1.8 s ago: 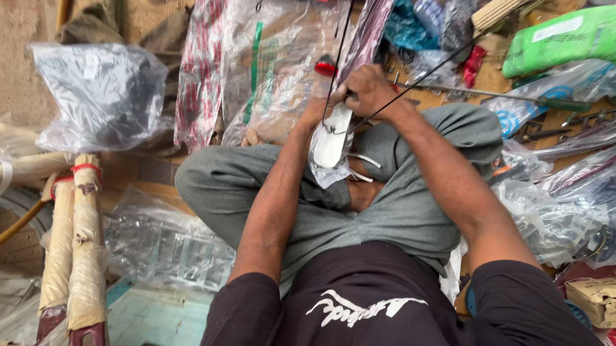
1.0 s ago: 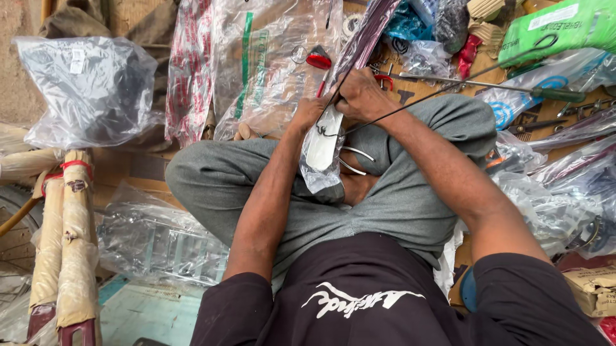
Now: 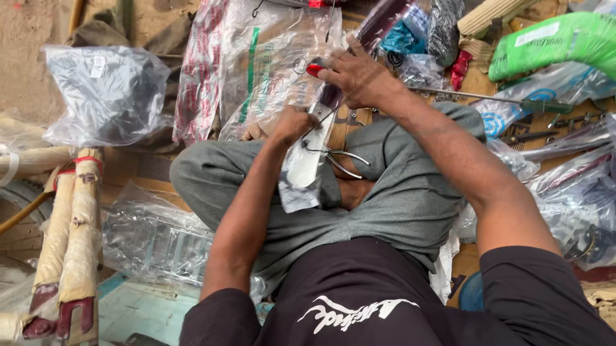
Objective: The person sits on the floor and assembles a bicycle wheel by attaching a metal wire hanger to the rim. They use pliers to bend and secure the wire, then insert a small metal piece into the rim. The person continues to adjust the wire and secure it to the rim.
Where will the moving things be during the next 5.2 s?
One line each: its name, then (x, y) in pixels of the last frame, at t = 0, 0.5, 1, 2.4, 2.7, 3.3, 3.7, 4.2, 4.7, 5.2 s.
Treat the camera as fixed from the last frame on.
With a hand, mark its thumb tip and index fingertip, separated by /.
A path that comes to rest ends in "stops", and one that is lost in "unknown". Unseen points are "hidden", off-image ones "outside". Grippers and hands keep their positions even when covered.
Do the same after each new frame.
plastic-wrapped purple bicycle mudguard with white tip and wire stay: (371, 31) (438, 92) (381, 93) (372, 84) (371, 87) (369, 95) (362, 98) (374, 95) (372, 94) (354, 95)
silver metal pliers: (339, 159) (339, 159) (339, 159) (339, 159) (339, 159) (339, 159) (314, 132) (360, 114) (359, 95) (330, 65)
left hand: (318, 121)/(315, 121) (263, 70)/(275, 72) (281, 61)/(282, 61) (286, 50)/(287, 43) (290, 52)/(294, 52) (284, 64)/(294, 67) (288, 68)/(292, 65) (325, 82)/(324, 75) (330, 82)/(332, 78) (328, 79)/(320, 72)
right hand: (341, 82)/(323, 69) (322, 71)/(331, 73) (305, 53)/(311, 56) (308, 41)/(313, 29) (303, 66)/(303, 57) (292, 67)/(300, 68) (323, 156)/(318, 132) (367, 133)/(355, 110) (373, 130)/(367, 106) (370, 87)/(349, 58)

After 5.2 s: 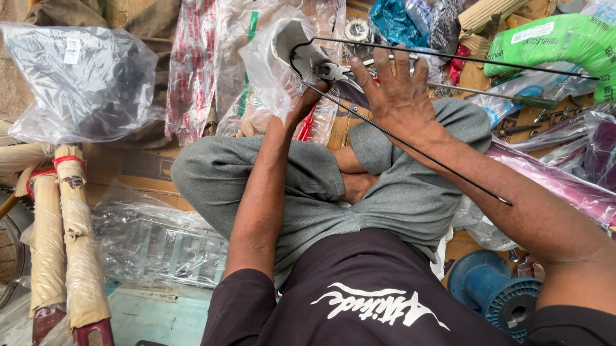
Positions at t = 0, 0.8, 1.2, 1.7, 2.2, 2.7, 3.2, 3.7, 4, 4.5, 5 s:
plastic-wrapped purple bicycle mudguard with white tip and wire stay: (354, 94) (352, 94) (346, 94) (344, 92) (342, 90) (343, 89) (346, 88) (336, 90) (340, 92) stops
left hand: (328, 76)/(318, 67) (325, 83)/(317, 81) (320, 86)/(320, 88) (321, 86)/(320, 86) (317, 85)/(310, 92) (316, 81)/(308, 86) (323, 77)/(315, 86) (319, 87)/(313, 92) (319, 89)/(312, 87) (317, 81)/(315, 89) (317, 84)/(312, 92)
right hand: (378, 91)/(357, 60) (383, 111)/(363, 68) (381, 102)/(359, 65) (381, 104)/(363, 62) (380, 100)/(363, 62) (376, 93)/(363, 57) (374, 100)/(364, 61) (361, 106)/(360, 77) (373, 118)/(367, 87) (378, 92)/(362, 57) (381, 80)/(363, 47)

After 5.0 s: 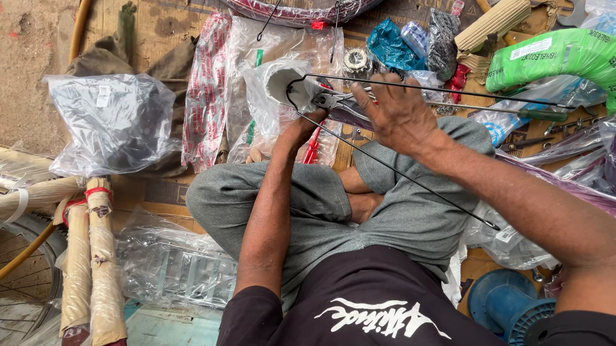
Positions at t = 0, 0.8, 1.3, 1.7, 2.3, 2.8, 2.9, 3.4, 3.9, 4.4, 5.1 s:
silver metal pliers: (339, 101) (344, 107) (348, 107) (348, 110) (357, 113) (346, 107) (346, 105) (344, 103) (345, 111) (352, 113) (354, 116)
left hand: (324, 112)/(320, 120) (325, 114)/(318, 118) (329, 113)/(326, 119) (328, 113)/(323, 117) (327, 110)/(327, 110) (329, 112)/(328, 115) (331, 114)/(330, 117) (331, 115)/(328, 119) (329, 120)/(332, 122) (334, 115)/(333, 118) (329, 116)/(323, 111)
right hand: (381, 107)/(361, 79) (374, 132)/(364, 92) (367, 135)/(360, 90) (362, 132)/(363, 106) (368, 125)/(358, 126) (378, 132)/(362, 102) (378, 132)/(360, 99) (379, 117)/(353, 100) (379, 131)/(363, 98) (361, 137)/(361, 105) (364, 136)/(374, 133)

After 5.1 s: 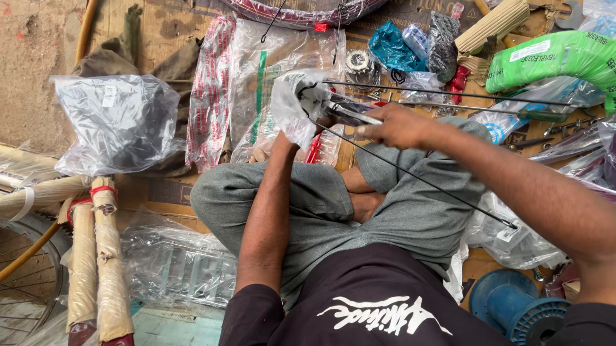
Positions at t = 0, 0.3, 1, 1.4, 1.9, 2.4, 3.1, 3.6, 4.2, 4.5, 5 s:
plastic-wrapped purple bicycle mudguard with white tip and wire stay: (346, 118) (353, 109) (351, 119) (360, 119) (353, 118) (353, 116) (373, 113) (380, 113) (389, 115) (387, 116) (396, 115)
silver metal pliers: (350, 111) (346, 108) (342, 103) (346, 102) (352, 108) (349, 104) (368, 178) (361, 178) stops
left hand: (327, 114)/(321, 110) (331, 113)/(326, 112) (334, 116)/(332, 113) (337, 116)/(330, 106) (338, 117)/(329, 109) (332, 117)/(328, 110) (329, 106)/(327, 105) (315, 100)/(310, 98) stops
right hand: (361, 132)/(371, 129) (361, 133)/(355, 122) (376, 124)/(355, 93) (374, 122)/(365, 94) (363, 129)/(359, 94) (374, 130)/(363, 95) (396, 194)/(384, 174) (314, 97)/(329, 102) (327, 103)/(327, 97) (319, 106)/(324, 103) (332, 111)/(328, 108)

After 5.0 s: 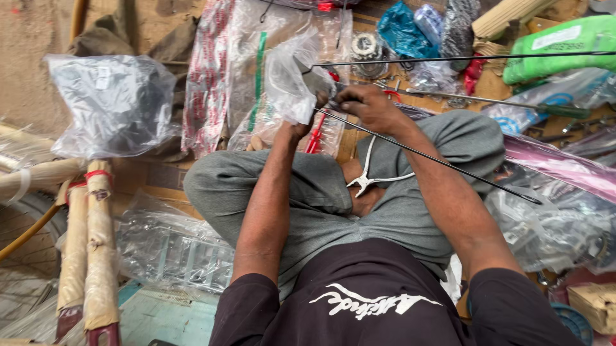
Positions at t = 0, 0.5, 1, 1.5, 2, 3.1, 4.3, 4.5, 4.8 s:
plastic-wrapped purple bicycle mudguard with white tip and wire stay: (410, 113) (409, 117) (405, 111) (406, 111) (403, 107) (404, 114) (373, 94) (399, 105) (374, 106)
silver metal pliers: (368, 178) (368, 178) (368, 178) (368, 178) (368, 178) (368, 178) (393, 103) (372, 108) (363, 95)
left hand: (325, 99)/(322, 95) (325, 97)/(322, 93) (339, 96)/(336, 90) (343, 90)/(340, 82) (341, 87)/(339, 81) (341, 78)/(335, 68) (341, 105)/(328, 97) (339, 105)/(324, 96) (349, 104)/(342, 92)
right hand: (343, 107)/(339, 104) (338, 104)/(342, 100) (335, 93)/(336, 92) (334, 89)/(333, 83) (331, 88)/(335, 85) (341, 108)/(335, 100) (393, 138)/(386, 125) (390, 142)/(384, 134) (403, 124)/(378, 86)

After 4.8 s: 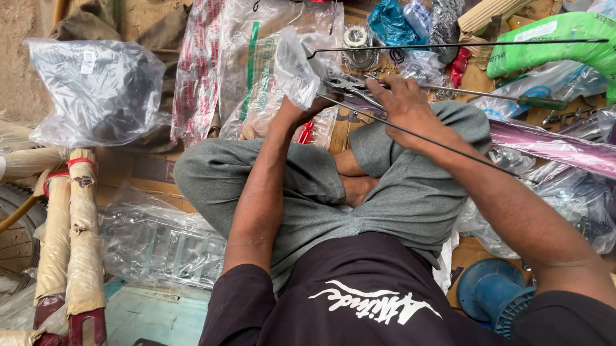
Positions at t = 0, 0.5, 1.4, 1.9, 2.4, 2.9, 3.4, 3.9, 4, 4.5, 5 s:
plastic-wrapped purple bicycle mudguard with white tip and wire stay: (364, 102) (362, 101) (361, 103) (363, 100) (363, 102) (359, 103) (360, 101) (363, 102) (360, 98) (408, 101) (497, 94)
silver metal pliers: (354, 88) (348, 88) (351, 89) (353, 91) (351, 88) (349, 90) (350, 87) (352, 91) (346, 84) (362, 141) (355, 128)
left hand: (339, 99)/(332, 88) (340, 99)/(332, 82) (337, 94)/(331, 83) (335, 99)/(328, 85) (337, 99)/(331, 85) (337, 98)/(329, 83) (340, 99)/(330, 82) (337, 100)/(328, 82) (336, 98)/(327, 83) (335, 74)/(316, 65) (354, 31)/(335, 37)
right hand: (393, 119)/(368, 80) (394, 92)/(367, 68) (379, 109)/(367, 73) (374, 117)/(365, 78) (376, 114)/(364, 80) (386, 95)/(365, 72) (372, 113)/(366, 77) (374, 102)/(362, 75) (377, 92)/(363, 72) (366, 138)/(379, 112) (413, 78)/(420, 54)

